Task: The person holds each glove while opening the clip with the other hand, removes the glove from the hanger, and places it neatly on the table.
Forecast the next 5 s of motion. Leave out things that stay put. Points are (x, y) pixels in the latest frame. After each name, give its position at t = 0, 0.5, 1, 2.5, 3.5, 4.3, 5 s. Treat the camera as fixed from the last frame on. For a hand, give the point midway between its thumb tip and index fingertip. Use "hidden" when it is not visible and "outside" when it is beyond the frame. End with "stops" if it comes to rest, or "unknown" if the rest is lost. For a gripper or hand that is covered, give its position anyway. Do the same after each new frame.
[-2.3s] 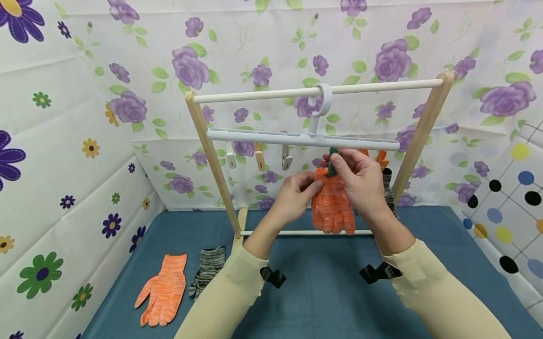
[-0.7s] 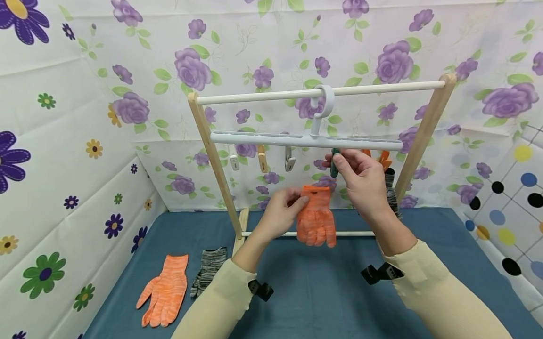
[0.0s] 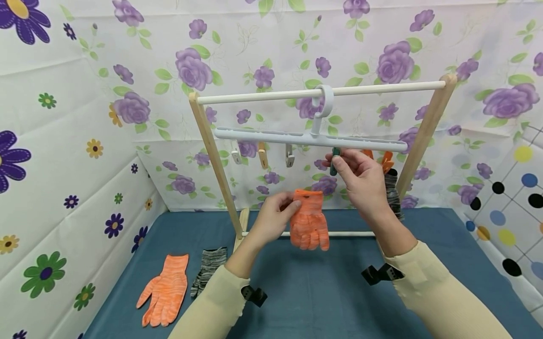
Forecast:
orange knit glove: (309, 220) (303, 223) (296, 227) (276, 237) (262, 259) (260, 275) (260, 280)
left hand: (298, 200) (292, 203) (285, 206) (264, 214) (254, 233) (252, 247) (252, 245)
right hand: (327, 155) (327, 157) (328, 160) (335, 186) (339, 214) (343, 228) (351, 231)

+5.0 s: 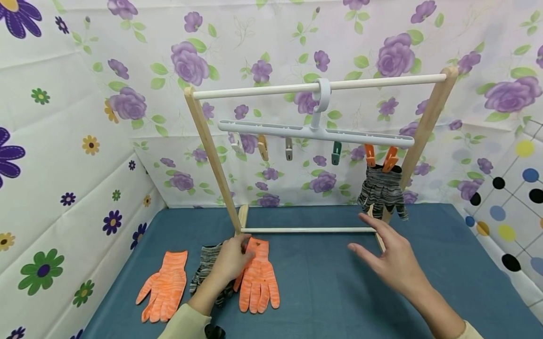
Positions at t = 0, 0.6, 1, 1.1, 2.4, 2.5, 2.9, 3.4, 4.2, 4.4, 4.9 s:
orange knit glove: (258, 277) (254, 253) stops
grey striped knit glove: (383, 189) (383, 189) (383, 189) (383, 189) (383, 189) (383, 189) (383, 189) (383, 189) (388, 190) (389, 197) (388, 210)
orange clip: (390, 159) (390, 159) (390, 159) (390, 159) (390, 159) (390, 159) (390, 159) (390, 159) (390, 159) (390, 159) (395, 173)
left hand: (250, 241) (255, 234) (263, 230) (264, 228) (309, 203) (316, 201) (337, 192) (354, 174) (372, 175) (371, 182) (372, 190)
right hand: (349, 227) (354, 225) (364, 220) (367, 218) (401, 197) (403, 196) (408, 189) (410, 181) (403, 171) (402, 171) (393, 172)

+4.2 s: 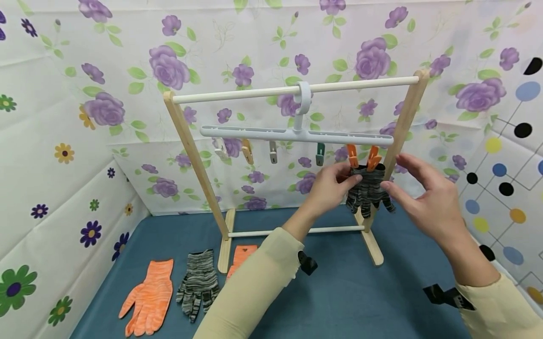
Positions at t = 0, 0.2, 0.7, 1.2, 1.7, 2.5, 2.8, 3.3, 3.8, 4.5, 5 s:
grey striped knit glove: (368, 189) (369, 196) (370, 208) (370, 213) (373, 214) (371, 219) (369, 219) (365, 220) (355, 223) (339, 228) (331, 232)
orange clip: (373, 158) (373, 158) (375, 172) (374, 176) (377, 178) (378, 178) (380, 178) (380, 178) (380, 176) (380, 172) (381, 169)
left hand: (355, 175) (354, 181) (355, 189) (355, 195) (355, 197) (355, 202) (354, 203) (350, 206) (339, 209) (325, 212) (317, 215)
right hand: (383, 170) (382, 170) (374, 171) (365, 177) (368, 174) (371, 171) stops

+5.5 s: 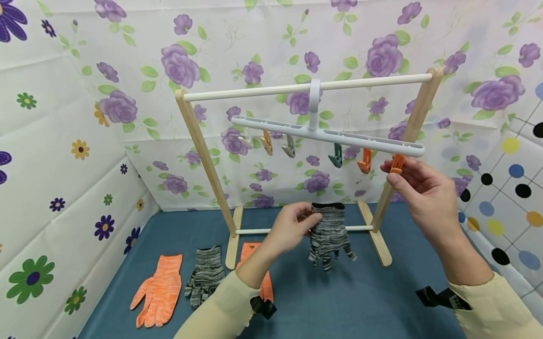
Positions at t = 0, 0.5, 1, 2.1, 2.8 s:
grey striped knit glove: (328, 234) (322, 236) (313, 240) (302, 262) (300, 268)
left hand: (316, 216) (309, 219) (300, 224) (288, 240) (285, 246)
right hand: (384, 167) (383, 174) (376, 189) (373, 211) (377, 224)

